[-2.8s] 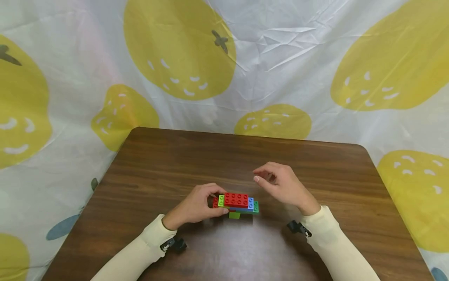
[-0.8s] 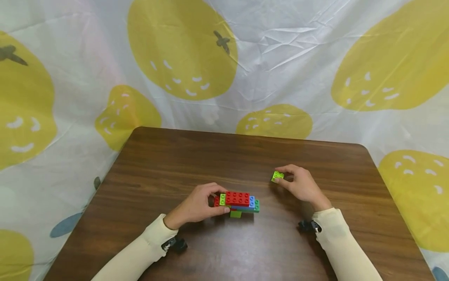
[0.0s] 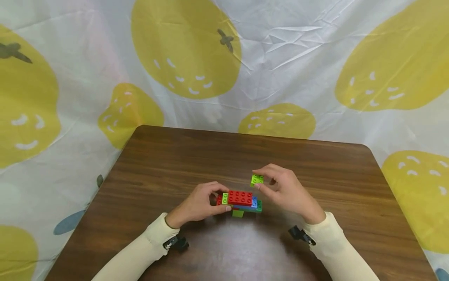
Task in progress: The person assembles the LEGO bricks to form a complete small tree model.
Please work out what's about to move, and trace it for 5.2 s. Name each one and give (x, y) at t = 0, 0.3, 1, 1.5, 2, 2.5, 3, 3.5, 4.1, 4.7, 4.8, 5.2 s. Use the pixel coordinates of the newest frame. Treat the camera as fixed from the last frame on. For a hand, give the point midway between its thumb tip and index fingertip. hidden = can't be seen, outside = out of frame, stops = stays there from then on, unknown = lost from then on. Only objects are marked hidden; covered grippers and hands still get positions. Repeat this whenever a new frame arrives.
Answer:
multicolored LEGO tree model: (239, 205) (239, 205) (239, 206) (239, 206) (239, 206) (239, 206) (240, 205) (241, 205) (241, 203) (242, 194) (242, 192) (244, 187)
lime green square brick: (225, 198) (225, 198) (225, 198) (225, 199) (226, 198) (226, 199) (227, 199) (227, 199) (228, 197) (231, 187) (231, 184) (233, 179)
red rectangular brick: (240, 198) (240, 198) (238, 200) (238, 200) (238, 200) (239, 201) (241, 202) (242, 202) (241, 196) (243, 183) (243, 180) (245, 174)
lime green square brick: (257, 180) (250, 187) (241, 193) (241, 195) (241, 195) (241, 195) (241, 194) (242, 195) (241, 189) (244, 173) (244, 171) (245, 167)
left hand: (233, 198) (233, 198) (234, 197) (234, 198) (234, 198) (234, 198) (233, 198) (230, 198) (229, 195) (232, 182) (233, 180) (235, 179)
right hand: (254, 178) (247, 184) (238, 191) (238, 193) (238, 193) (241, 193) (249, 196) (254, 199) (256, 196) (257, 185) (256, 183) (256, 182)

